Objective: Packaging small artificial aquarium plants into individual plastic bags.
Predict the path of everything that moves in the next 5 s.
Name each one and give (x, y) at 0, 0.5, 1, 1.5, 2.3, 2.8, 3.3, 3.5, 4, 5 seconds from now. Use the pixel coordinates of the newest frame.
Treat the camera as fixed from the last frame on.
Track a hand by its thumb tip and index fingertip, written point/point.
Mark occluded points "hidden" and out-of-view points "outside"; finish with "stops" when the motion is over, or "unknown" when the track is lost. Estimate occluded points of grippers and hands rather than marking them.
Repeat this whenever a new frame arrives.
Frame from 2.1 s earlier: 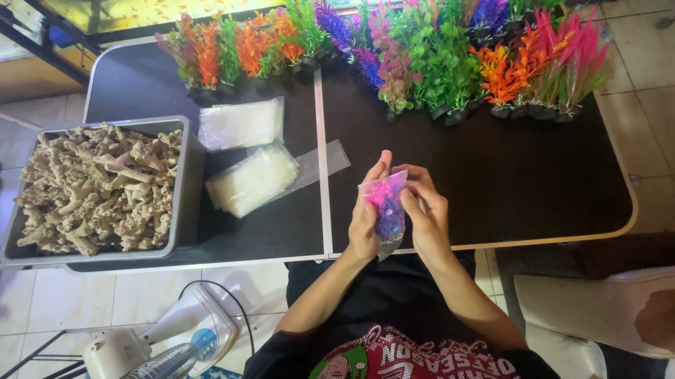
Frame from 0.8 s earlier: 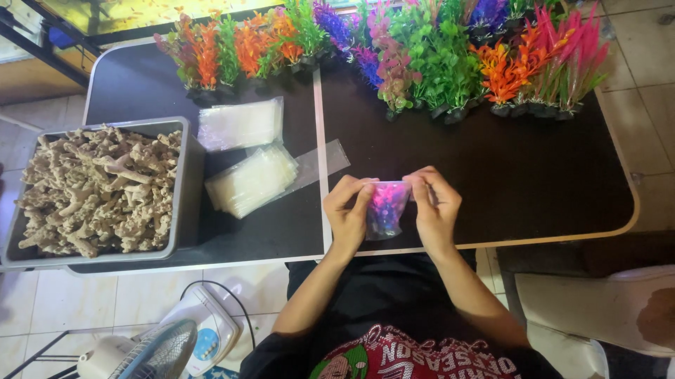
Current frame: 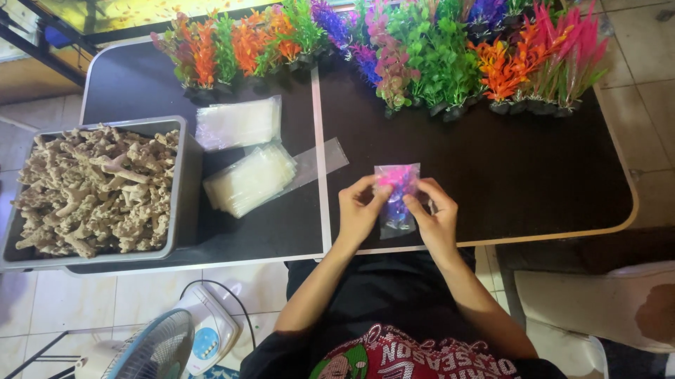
bagged pink and blue plant: (397, 198) (434, 195) (440, 192) (432, 184) (438, 188) (523, 169) (585, 142) (587, 139) (587, 139) (593, 145)
left hand: (395, 187)/(393, 175) (420, 191)/(412, 170) (433, 215)/(441, 187) (429, 219)/(436, 191) (414, 217)/(408, 172) (412, 219)/(406, 178) (412, 221)/(407, 180) (412, 222)/(407, 180) (412, 222)/(409, 182) (422, 221)/(417, 175)
right hand: (401, 195)/(412, 179) (433, 195)/(454, 163) (447, 189)/(451, 168) (426, 199)/(435, 170) (433, 204)/(430, 177) (517, 185)/(513, 159) (576, 156)/(580, 130) (579, 152)/(580, 126) (578, 151)/(582, 121) (554, 163)/(564, 115)

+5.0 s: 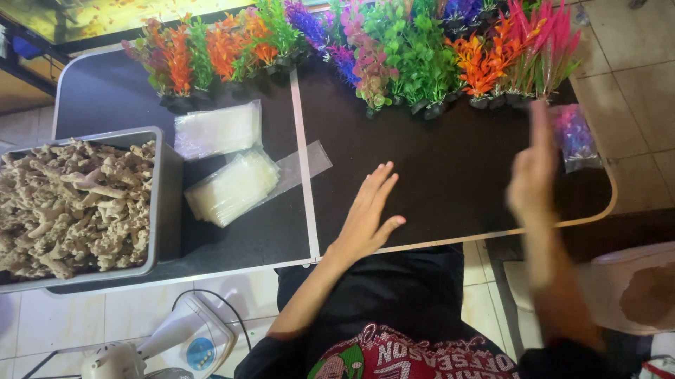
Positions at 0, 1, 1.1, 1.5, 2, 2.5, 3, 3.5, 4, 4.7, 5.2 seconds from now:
long clear plastic bag: (301, 167) (301, 167) (301, 167) (301, 167) (306, 160) (324, 154) (326, 163) (329, 166) (346, 163) (356, 152) (322, 145)
left hand: (404, 223)/(397, 176) (362, 201)/(371, 171) (360, 196)/(356, 176) (311, 162)/(314, 143) (321, 174)/(317, 172) (330, 163)/(329, 164) (326, 175)/(322, 160) (272, 183)/(290, 164) (305, 192)/(303, 175) (327, 170)/(343, 137) (322, 138)/(316, 138)
right hand: (532, 157)/(539, 109) (386, 215)/(372, 173) (365, 231)/(350, 189) (354, 247)/(347, 231) (363, 226)/(356, 220) (358, 211)/(358, 181) (344, 161)/(337, 163) (374, 151)/(368, 157) (399, 153)/(380, 144) (342, 163)/(361, 139) (344, 161)/(367, 139)

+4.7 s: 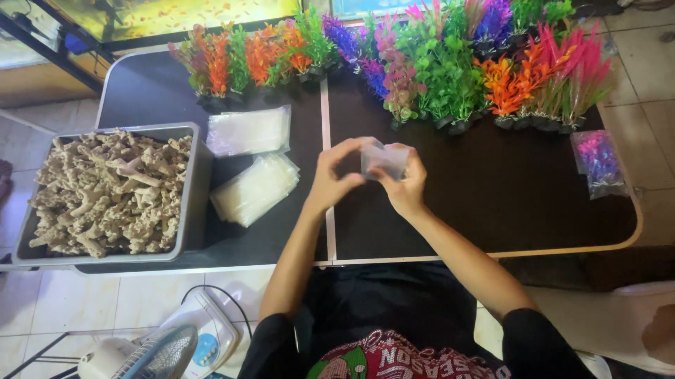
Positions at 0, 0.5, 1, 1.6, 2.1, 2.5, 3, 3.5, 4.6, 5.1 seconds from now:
long clear plastic bag: (384, 161) (353, 151) (343, 148) (332, 150) (330, 150) (329, 149) (317, 156) (317, 155) (320, 162) (317, 163)
left hand: (357, 175)/(373, 145) (354, 144)/(348, 144) (364, 160)/(367, 155) (371, 159)/(375, 152) (372, 158)/(376, 150) (373, 160)/(379, 150) (377, 169)/(377, 155) (378, 172)/(380, 159) (382, 187)/(379, 158) (381, 181)/(379, 158)
right hand: (367, 171)/(388, 150) (371, 169)/(396, 149) (370, 173)/(378, 163) (381, 158)/(385, 154) (376, 161)/(380, 156) (374, 164)/(374, 159) (369, 172)/(370, 165) (366, 179)/(369, 171) (377, 196)/(371, 181) (396, 174)/(381, 170)

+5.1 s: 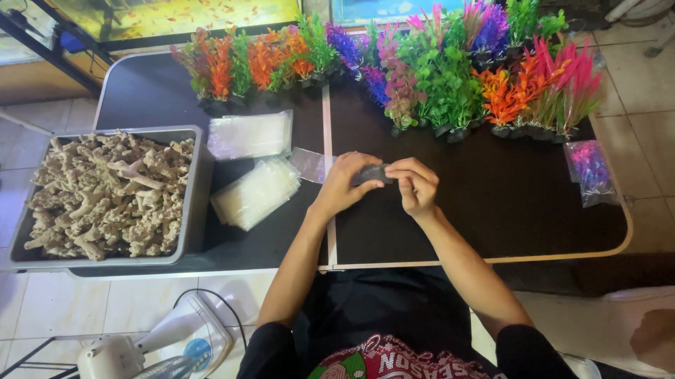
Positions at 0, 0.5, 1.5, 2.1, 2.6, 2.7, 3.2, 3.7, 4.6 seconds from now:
blue and purple plastic plant: (343, 45) (343, 45) (343, 45) (343, 45) (336, 50) (336, 49) (341, 37) (383, 60) (420, 143)
left hand: (385, 186)/(383, 164) (387, 190)/(387, 169) (392, 197)/(392, 180) (391, 197)/(386, 181) (392, 197)/(386, 181) (393, 197)/(386, 181) (394, 196)/(391, 178) (391, 184)/(391, 167) (385, 168)/(384, 149)
right hand: (401, 180)/(385, 176) (394, 147)/(386, 145) (348, 71)/(344, 26) (349, 69)/(352, 40) (341, 76)/(348, 47) (340, 77)/(345, 45) (341, 56)/(343, 32) (375, 92)/(379, 63) (409, 165)/(410, 144)

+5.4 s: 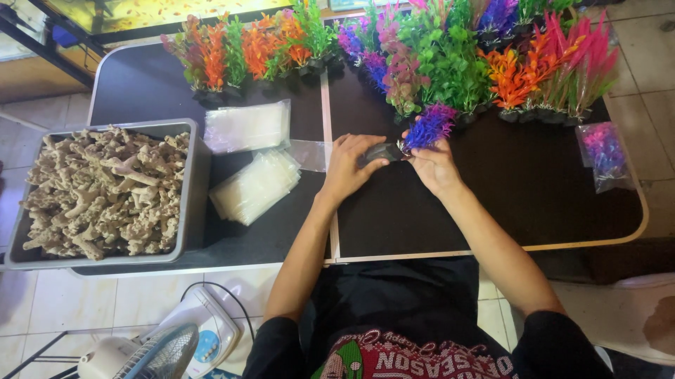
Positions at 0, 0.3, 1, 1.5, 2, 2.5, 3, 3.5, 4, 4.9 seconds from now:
blue and purple plastic plant: (427, 130) (426, 130) (427, 131) (429, 135) (424, 144) (414, 138) (405, 154) stops
right hand: (411, 152)/(412, 130) (408, 153)/(412, 130) (404, 152)/(415, 130) (404, 151)/(418, 127) (398, 158)/(416, 135) (401, 157)/(440, 101) (405, 164)/(404, 140) (412, 159)/(411, 142) stops

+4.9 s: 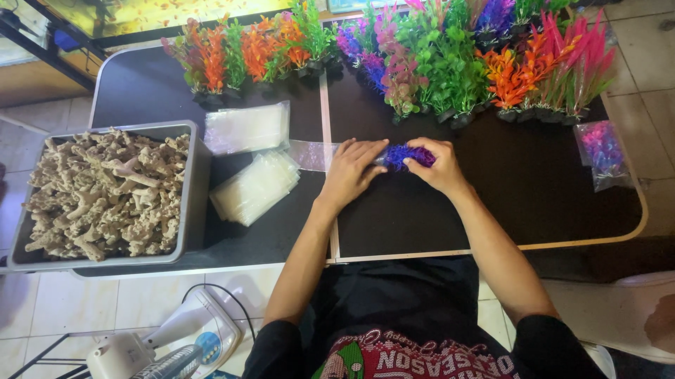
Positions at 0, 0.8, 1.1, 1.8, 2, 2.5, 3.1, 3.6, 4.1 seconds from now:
left hand: (387, 171)/(388, 145) (384, 178)/(384, 141) (380, 174)/(382, 145) (385, 171)/(387, 150) (387, 170)/(389, 151) (380, 164)/(378, 159) (385, 166)/(379, 158) (384, 165)/(385, 156) (381, 173)/(384, 149)
right hand: (406, 159)/(406, 145) (398, 164)/(393, 151) (399, 162)/(395, 151) (399, 161)/(394, 150) (399, 162)/(392, 147) (397, 162)/(390, 153) stops

